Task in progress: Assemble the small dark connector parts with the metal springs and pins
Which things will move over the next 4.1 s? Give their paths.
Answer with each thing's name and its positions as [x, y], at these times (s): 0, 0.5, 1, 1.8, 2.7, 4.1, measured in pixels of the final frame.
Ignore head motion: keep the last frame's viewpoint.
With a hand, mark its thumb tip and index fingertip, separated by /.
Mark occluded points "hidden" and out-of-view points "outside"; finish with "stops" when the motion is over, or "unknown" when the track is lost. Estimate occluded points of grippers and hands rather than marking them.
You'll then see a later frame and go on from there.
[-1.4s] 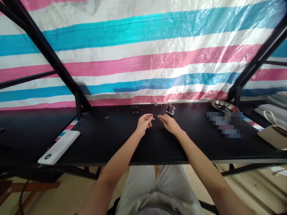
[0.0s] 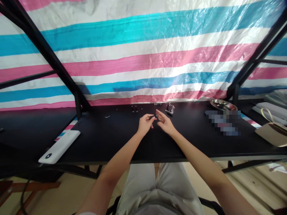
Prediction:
small black connector sleeve: [153, 116] [152, 117] [145, 113] [141, 109] stops
left hand: [155, 118]/[154, 116] [156, 118]/[154, 117] [148, 115]/[147, 117] [142, 111]/[141, 111] [141, 114]/[141, 114] [167, 116]/[169, 114]
right hand: [157, 123]/[156, 110] [157, 125]/[154, 111] [160, 123]/[155, 113] [159, 123]/[153, 118] [161, 120]/[156, 116] [175, 115]/[171, 113]

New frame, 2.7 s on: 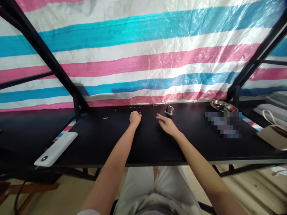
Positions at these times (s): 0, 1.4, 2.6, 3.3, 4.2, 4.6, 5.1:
small black connector sleeve: hidden [167, 111] [151, 121] [149, 119] [150, 118] [152, 118] [153, 118]
small translucent gray insert: [168, 113] [171, 114] [166, 115] [157, 118] [157, 118] [158, 119] hidden
left hand: [140, 115]/[140, 115] [166, 117]/[168, 115] [152, 122]/[152, 121] [152, 120]/[151, 119] [151, 117]/[150, 119] [155, 119]/[154, 119] [157, 121]/[156, 120]
right hand: [160, 122]/[155, 117] [174, 116]/[171, 114] [167, 117]/[168, 118] [162, 119]/[161, 120] [161, 119]/[160, 120] [160, 119]/[159, 120] [160, 120]/[157, 118]

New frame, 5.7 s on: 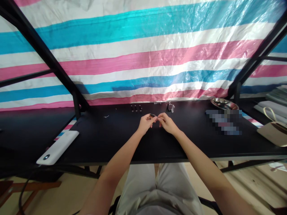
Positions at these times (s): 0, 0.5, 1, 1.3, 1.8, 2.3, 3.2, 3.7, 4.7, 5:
small black connector sleeve: [153, 116] [152, 116] [147, 110] [145, 108] stops
small black connector sleeve: hidden hidden hidden hidden hidden hidden hidden [169, 109] [163, 117] [163, 117]
left hand: [157, 118]/[156, 118] [156, 117]/[154, 118] [148, 113]/[146, 113] [146, 111]/[144, 112] [145, 110]/[144, 111] [145, 111]/[144, 112] [156, 117]/[156, 118] [170, 111]/[169, 109] [161, 119]/[160, 117] [163, 118]/[162, 117]
right hand: [159, 119]/[159, 119] [159, 119]/[158, 119] [159, 121]/[157, 119] [159, 121]/[156, 119] [159, 120]/[156, 118] [160, 120]/[156, 119] [181, 109]/[180, 106] [178, 110]/[177, 108] [171, 112]/[173, 112] [171, 112]/[173, 112]

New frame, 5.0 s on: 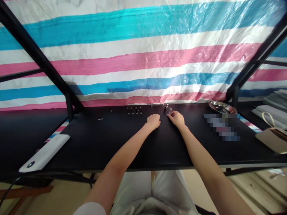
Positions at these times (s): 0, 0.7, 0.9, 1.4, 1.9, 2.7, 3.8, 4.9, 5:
small black connector sleeve: [161, 121] [152, 121] [149, 119] [152, 121] [153, 122] [153, 121] [158, 116] stops
small translucent gray insert: [170, 113] [167, 117] [161, 120] [157, 124] [159, 124] [157, 122] hidden hidden hidden
left hand: [160, 122]/[159, 121] [153, 123]/[152, 122] [152, 120]/[150, 121] [154, 120]/[152, 123] [155, 124]/[154, 123] [155, 123]/[154, 121] [153, 123]/[156, 114] stops
right hand: [168, 115]/[171, 115] [167, 119]/[168, 119] [161, 123]/[161, 123] [159, 127]/[158, 126] [161, 127]/[161, 126] [160, 122]/[159, 120] [163, 120]/[163, 117] stops

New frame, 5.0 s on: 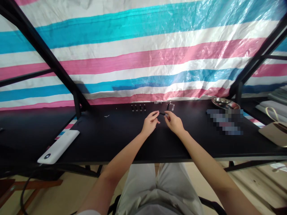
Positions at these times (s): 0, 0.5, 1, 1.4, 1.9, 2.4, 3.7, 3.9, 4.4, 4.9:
small black connector sleeve: [162, 113] [163, 114] [163, 114] [164, 114] [166, 112] [163, 110] [149, 107] stops
left hand: [157, 119]/[161, 112] [157, 121]/[162, 113] [156, 121]/[163, 114] [157, 121]/[162, 114] [149, 115]/[153, 112] [142, 116]/[143, 112] [145, 116]/[147, 114] stops
right hand: [166, 117]/[165, 112] [165, 117]/[165, 112] [165, 117]/[165, 113] [165, 117]/[165, 114] [166, 115]/[167, 113] [162, 112]/[162, 111] [148, 110]/[149, 110] [148, 110]/[149, 111] [149, 111]/[150, 110] [157, 113]/[157, 112]

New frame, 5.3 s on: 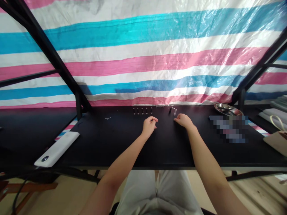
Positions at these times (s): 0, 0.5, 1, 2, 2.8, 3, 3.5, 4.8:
small black connector sleeve: [170, 110] [170, 110] [170, 110] [160, 117] [159, 117] [160, 118] [162, 119] [163, 114]
small translucent gray insert: [175, 112] [175, 112] [175, 111] [174, 112] [164, 117] [165, 118] [166, 119] hidden
left hand: [154, 122]/[157, 121] [165, 118]/[167, 112] [169, 115]/[172, 108] [156, 118]/[158, 116] [156, 119]/[156, 117] [157, 119]/[157, 117] [160, 120]/[161, 119] [155, 117]/[155, 116]
right hand: [175, 119]/[177, 120] [173, 115]/[175, 114] [173, 115]/[175, 114] [173, 116]/[174, 117] [166, 120]/[166, 119] [165, 121]/[165, 120] [167, 120]/[166, 120] [161, 116]/[161, 117]

